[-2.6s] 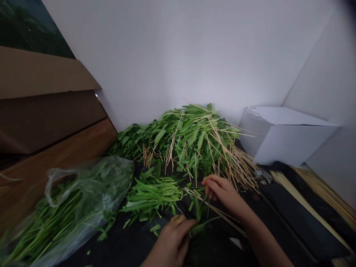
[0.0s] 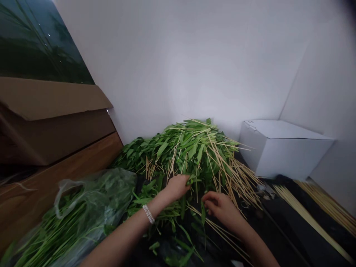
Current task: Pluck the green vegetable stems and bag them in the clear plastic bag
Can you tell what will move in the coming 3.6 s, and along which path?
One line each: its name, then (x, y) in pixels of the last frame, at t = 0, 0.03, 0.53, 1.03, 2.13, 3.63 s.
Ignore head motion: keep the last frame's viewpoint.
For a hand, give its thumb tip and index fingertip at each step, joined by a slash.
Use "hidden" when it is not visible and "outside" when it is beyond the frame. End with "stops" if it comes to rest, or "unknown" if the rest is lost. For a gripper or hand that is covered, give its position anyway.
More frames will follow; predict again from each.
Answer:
handful of loose green leaf scraps: (182, 243) (182, 243) (182, 243) (182, 243) (191, 237) (186, 245)
left hand: (190, 185)/(191, 184) (189, 186)/(191, 184) (187, 184)/(189, 183) (187, 198)/(189, 194) (191, 228)/(194, 227) (180, 266)/(183, 251)
right hand: (207, 202)/(202, 203) (207, 204)/(202, 205) (210, 210)/(203, 214) (212, 220)/(209, 218) (204, 225)/(198, 223) (195, 213)/(191, 210)

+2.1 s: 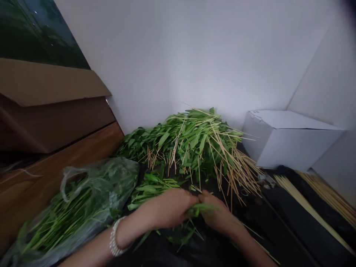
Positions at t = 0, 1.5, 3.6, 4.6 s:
handful of loose green leaf scraps: (192, 220) (186, 227) (180, 234) (211, 235)
left hand: (192, 212)/(195, 212) (181, 244)/(183, 232) (194, 258)/(196, 242) (215, 257)/(223, 247)
right hand: (204, 210)/(198, 208) (195, 199)/(192, 196) outside/(169, 243) (265, 249)/(263, 253)

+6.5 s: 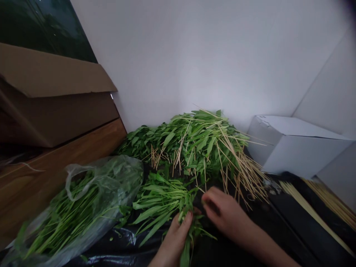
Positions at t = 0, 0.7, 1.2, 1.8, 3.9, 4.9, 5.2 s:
handful of loose green leaf scraps: (190, 222) (185, 227) (183, 229) (207, 242) hidden hidden hidden
left hand: (194, 210)/(199, 211) (195, 232)/(194, 237) (189, 225)/(194, 221) outside/(201, 246) (79, 225)/(83, 223) (164, 200)/(169, 193) (125, 231)/(131, 219)
right hand: (209, 204)/(205, 207) (191, 180)/(188, 184) (200, 186)/(199, 190) (201, 175)/(199, 175) (164, 234)/(154, 240) (171, 211)/(165, 210) (187, 189)/(184, 189)

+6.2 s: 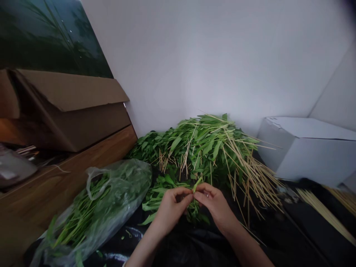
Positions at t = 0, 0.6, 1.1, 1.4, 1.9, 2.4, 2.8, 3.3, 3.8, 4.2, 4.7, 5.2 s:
short green stem with small leaves: (195, 193) (192, 195) (180, 200) (183, 209) (191, 210) (187, 214) (173, 217) hidden hidden hidden hidden hidden
left hand: (194, 195)/(197, 194) (193, 198)/(191, 200) (181, 188)/(181, 185) (185, 201)/(186, 184) (191, 203)/(190, 206) (190, 206)/(194, 207) (169, 193)/(173, 197) (159, 176)/(160, 167) (189, 199)/(190, 199) (188, 200)/(190, 205) (179, 194)/(184, 199) (174, 200)/(178, 193)
right hand: (193, 194)/(194, 194) (193, 193)/(192, 196) (191, 195)/(189, 195) (195, 189)/(191, 193) (192, 191)/(193, 198) (192, 192)/(193, 197) (200, 188)/(199, 191) (200, 189)/(201, 189) (195, 198)/(187, 199) (192, 201)/(189, 206) (198, 191)/(195, 196) (196, 194)/(192, 192)

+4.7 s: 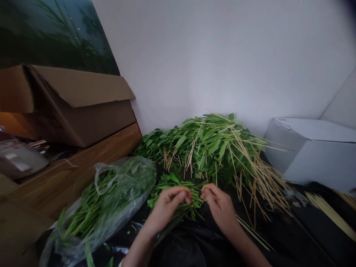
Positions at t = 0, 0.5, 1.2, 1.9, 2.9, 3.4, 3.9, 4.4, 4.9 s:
bunch of leafy green stems: hidden hidden (95, 202) (83, 210) (61, 181) (148, 200) (226, 217) (224, 265) (224, 265)
left hand: (186, 191)/(191, 197) (181, 198)/(185, 191) (93, 216)/(92, 211) (75, 211)/(75, 212) (41, 195)/(42, 199) unknown
right hand: (205, 190)/(201, 194) (202, 192)/(198, 191) (186, 225)/(180, 228) (186, 223)/(182, 227) (186, 221)/(181, 225) (188, 220)/(182, 223) (230, 176)/(228, 174) (223, 182)/(221, 180) (199, 260)/(199, 254)

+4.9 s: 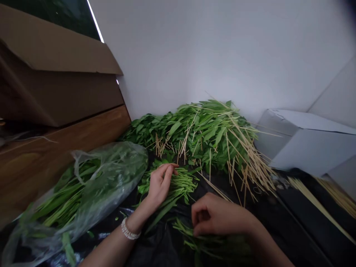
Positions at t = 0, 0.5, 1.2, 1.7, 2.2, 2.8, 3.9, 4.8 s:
long green stem with leaves: (203, 239) (227, 183) (199, 188) (189, 191) (189, 194) (181, 186) (183, 200) (179, 192)
left hand: (172, 167)/(178, 171) (184, 179)/(190, 179) (181, 172)/(181, 174) (184, 180)/(183, 176) (192, 188)/(192, 193) (182, 185)/(182, 187) (192, 195)/(191, 198) (181, 188)/(184, 191)
right hand: (193, 242)/(193, 237) (231, 169)/(230, 169) (217, 166)/(213, 163) (207, 170)/(204, 168) (203, 173)/(199, 170) (201, 175)/(201, 177) (194, 182)/(194, 185) (197, 182)/(198, 187)

